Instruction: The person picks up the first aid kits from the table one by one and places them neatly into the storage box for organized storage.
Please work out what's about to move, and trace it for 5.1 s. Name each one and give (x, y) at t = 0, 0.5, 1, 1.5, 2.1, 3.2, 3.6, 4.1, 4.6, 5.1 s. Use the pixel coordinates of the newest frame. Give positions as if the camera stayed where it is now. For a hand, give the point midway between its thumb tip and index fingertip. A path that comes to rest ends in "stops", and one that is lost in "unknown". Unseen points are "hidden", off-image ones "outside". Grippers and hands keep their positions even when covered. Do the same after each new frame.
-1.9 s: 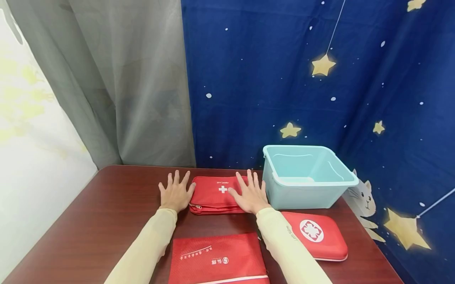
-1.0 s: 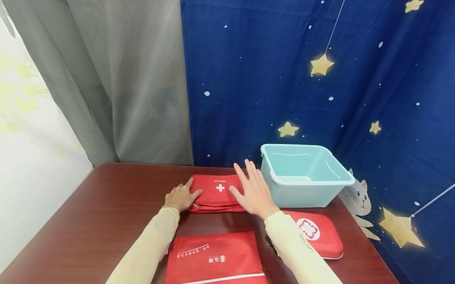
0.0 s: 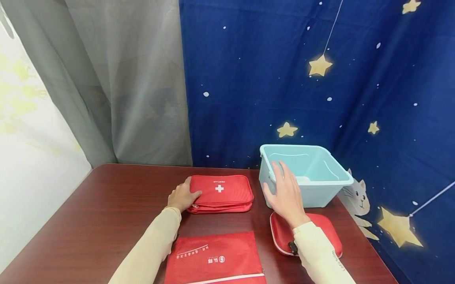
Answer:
red zippered first aid pouch with white cross: (220, 193) (220, 193) (220, 192) (221, 191) (227, 190) (231, 173) (230, 163) (233, 157) (243, 153) (263, 154)
left hand: (191, 185) (189, 189) (190, 187) (190, 184) (193, 182) (194, 165) (191, 157) (193, 151) (203, 148) (223, 148)
right hand: (265, 173) (293, 176) (316, 182) (322, 184) stops

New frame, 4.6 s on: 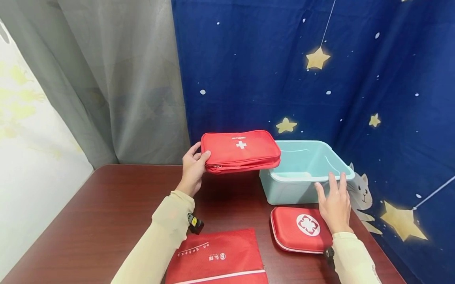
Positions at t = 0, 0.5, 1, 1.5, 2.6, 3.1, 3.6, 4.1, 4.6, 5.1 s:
red zippered first aid pouch with white cross: (240, 151) (259, 150) (272, 149) (276, 150) (280, 154) (279, 155) (287, 169) stops
left hand: (201, 147) (221, 146) (234, 145) (241, 146) (251, 149) (256, 150) (252, 152) (236, 153) (227, 160) (217, 170)

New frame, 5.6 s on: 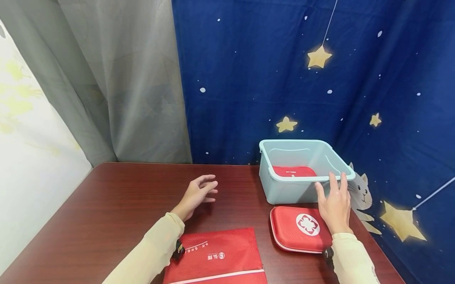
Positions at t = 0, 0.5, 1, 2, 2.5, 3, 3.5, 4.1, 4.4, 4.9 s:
flat red pouch with white stripe: (215, 260) (215, 260) (215, 260) (215, 260) (215, 260) (215, 260) (214, 261) (213, 255) (214, 251) (218, 249)
left hand: (212, 180) (209, 191) (212, 201) (209, 218) (203, 231) (195, 238) (197, 237) (201, 226) stops

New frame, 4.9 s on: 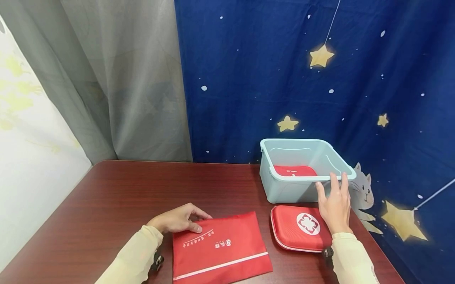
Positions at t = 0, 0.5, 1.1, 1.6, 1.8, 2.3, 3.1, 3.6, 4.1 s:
flat red pouch with white stripe: (220, 248) (224, 238) (227, 227) (235, 214) (239, 207) (246, 187) (257, 170) (262, 166) (268, 164)
left hand: (203, 227) (207, 217) (208, 204) (214, 191) (217, 184) (224, 166) (238, 151) (244, 146) (253, 144)

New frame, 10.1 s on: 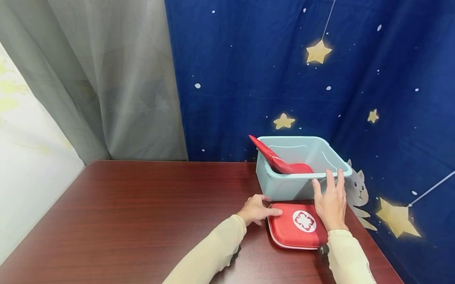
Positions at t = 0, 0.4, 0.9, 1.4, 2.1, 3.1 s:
red hard-shell first aid case with round emblem: (303, 226) (303, 226) (303, 226) (303, 226) (302, 222) (283, 221)
left hand: (273, 208) (275, 211) (279, 215) (279, 214) (276, 203) (257, 200)

